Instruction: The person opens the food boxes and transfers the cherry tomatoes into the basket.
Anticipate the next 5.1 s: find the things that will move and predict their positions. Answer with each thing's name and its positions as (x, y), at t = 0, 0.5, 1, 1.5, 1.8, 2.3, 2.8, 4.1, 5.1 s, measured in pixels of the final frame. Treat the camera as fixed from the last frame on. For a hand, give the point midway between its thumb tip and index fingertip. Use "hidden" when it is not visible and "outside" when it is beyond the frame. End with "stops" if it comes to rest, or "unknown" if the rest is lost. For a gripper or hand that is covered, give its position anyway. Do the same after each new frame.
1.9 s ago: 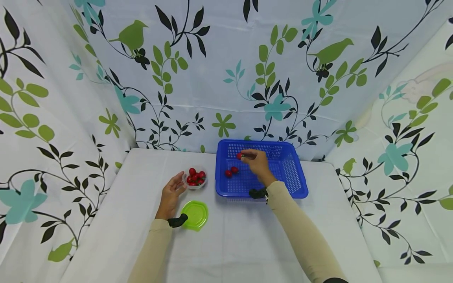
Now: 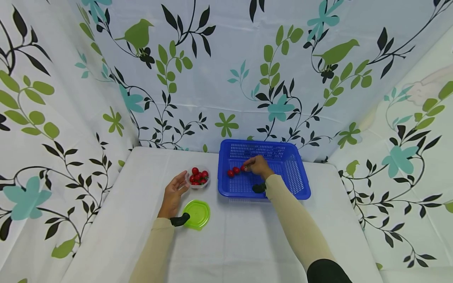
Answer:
right hand: (241, 167) (240, 168) (242, 169) (239, 162) (229, 158) (212, 158) (201, 162) (192, 168) (187, 174)

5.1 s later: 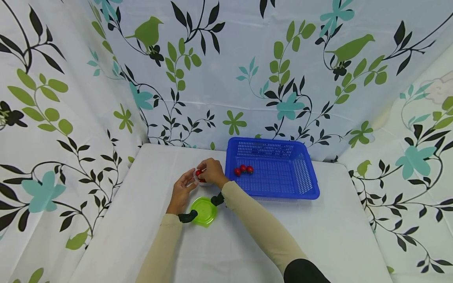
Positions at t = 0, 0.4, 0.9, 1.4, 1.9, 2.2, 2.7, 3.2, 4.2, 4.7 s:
red cherry tomato: hidden hidden hidden (203, 165) (214, 160) (222, 158) (235, 157) (245, 159) (252, 163) (256, 165)
right hand: (195, 172) (193, 174) (194, 171) (198, 164) (210, 159) (218, 158) (230, 156) (241, 158) (250, 162) (254, 164)

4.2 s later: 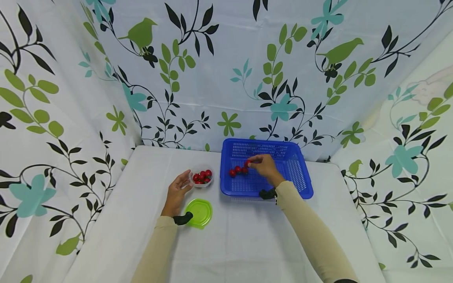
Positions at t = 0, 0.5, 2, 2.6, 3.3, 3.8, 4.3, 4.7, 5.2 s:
right hand: (245, 163) (249, 165) (251, 163) (233, 154) (209, 161) (200, 169) (198, 173) stops

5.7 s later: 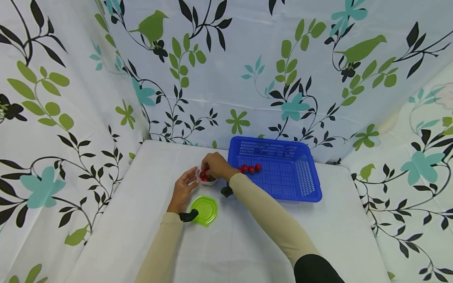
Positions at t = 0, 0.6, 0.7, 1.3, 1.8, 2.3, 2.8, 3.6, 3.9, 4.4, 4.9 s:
red cherry tomato: (206, 174) (213, 165) (215, 163) (230, 158) (241, 158) (252, 160) (261, 162) (265, 167) (265, 169) (264, 171) (263, 174)
right hand: (202, 172) (210, 164) (212, 163) (227, 157) (238, 158) (250, 159) (258, 161) (261, 165) (260, 168) (259, 170) (260, 173)

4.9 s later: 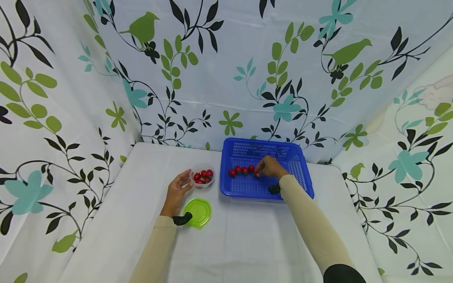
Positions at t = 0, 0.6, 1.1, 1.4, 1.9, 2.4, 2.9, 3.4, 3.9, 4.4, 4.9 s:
right hand: (253, 174) (254, 171) (248, 162) (239, 159) (221, 159) (205, 164) (201, 167) (200, 171) (197, 169) (198, 173) (193, 175)

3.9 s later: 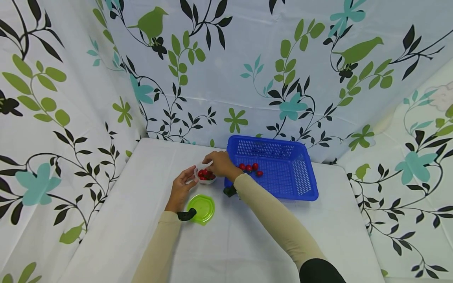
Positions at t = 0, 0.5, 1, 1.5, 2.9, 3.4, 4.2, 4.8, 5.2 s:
red cherry tomato: hidden hidden hidden hidden (206, 165) (215, 158) (234, 154) (241, 159) (245, 162)
right hand: (201, 166) (202, 170) (198, 172) (195, 173) (201, 165) (210, 158) (230, 154) (236, 159) (240, 162)

